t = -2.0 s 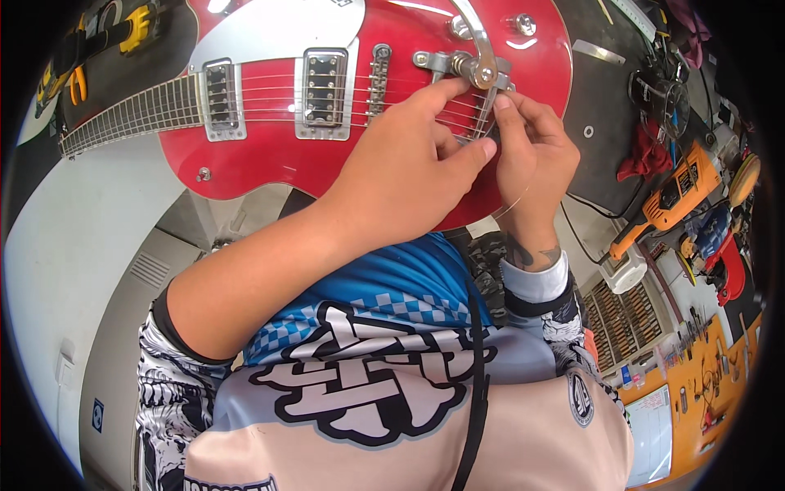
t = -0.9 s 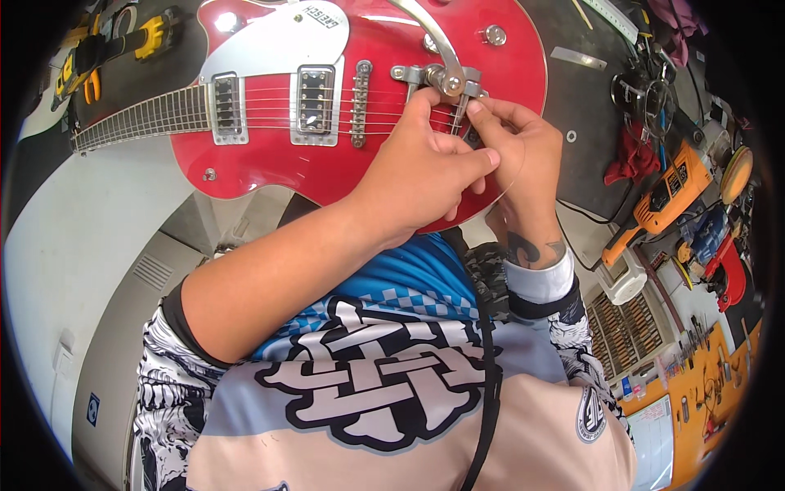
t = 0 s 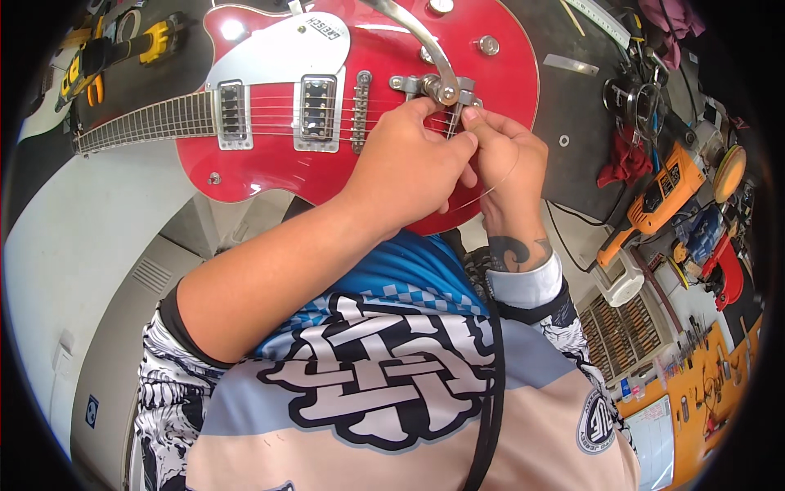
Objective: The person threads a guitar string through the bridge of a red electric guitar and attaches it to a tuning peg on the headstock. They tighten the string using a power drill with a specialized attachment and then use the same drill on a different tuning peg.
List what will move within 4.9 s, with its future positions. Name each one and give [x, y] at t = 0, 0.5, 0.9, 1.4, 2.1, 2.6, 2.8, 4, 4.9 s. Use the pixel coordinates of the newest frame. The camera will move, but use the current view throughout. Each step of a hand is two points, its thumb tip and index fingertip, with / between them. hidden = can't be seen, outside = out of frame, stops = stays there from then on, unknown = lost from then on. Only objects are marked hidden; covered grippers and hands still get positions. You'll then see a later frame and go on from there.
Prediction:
thin steel guitar string: [500, 183] [508, 190] [507, 198] [522, 225] [516, 241] [524, 244] [516, 252] [490, 253] [511, 220]
left hand: [474, 134]/[454, 113] [470, 138]/[459, 115] [467, 137]/[457, 113] [461, 135]/[438, 114] [457, 139]/[453, 138] [454, 145]/[455, 142] [456, 153]/[461, 149] [450, 152]/[458, 158] [453, 132]/[447, 125]
right hand: [467, 105]/[464, 109] [468, 104]/[465, 111] [472, 113]/[462, 115] [500, 131]/[491, 127] [483, 146]/[487, 144] [470, 148]/[478, 139] [469, 150]/[478, 147] [456, 158]/[468, 153] [483, 137]/[488, 134]

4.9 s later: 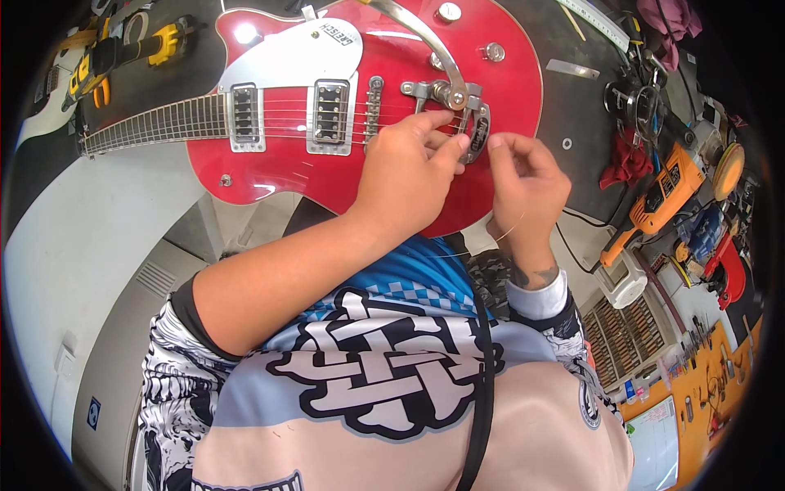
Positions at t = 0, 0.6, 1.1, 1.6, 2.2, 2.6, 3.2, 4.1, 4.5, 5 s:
thin steel guitar string: [518, 221] [509, 196] [510, 195] [513, 190] [512, 186] [513, 179] [511, 178] [531, 216] [441, 196] [465, 193]
left hand: [462, 136]/[455, 129] [459, 133]/[451, 119] [475, 130]/[459, 113] [471, 128]/[455, 112] [470, 130]/[456, 117] [472, 127]/[457, 111] [471, 126]/[462, 114] [488, 212]/[479, 184] [321, 261]/[327, 242] [257, 208]/[269, 194]
right hand: [490, 140]/[495, 138] [478, 114]/[478, 113] [482, 111]/[478, 111] [481, 109]/[478, 113] [482, 109]/[478, 112] [481, 109]/[476, 113] [479, 110]/[475, 110] [523, 129]/[523, 134] [550, 151]/[559, 156] [651, 180]/[647, 184]

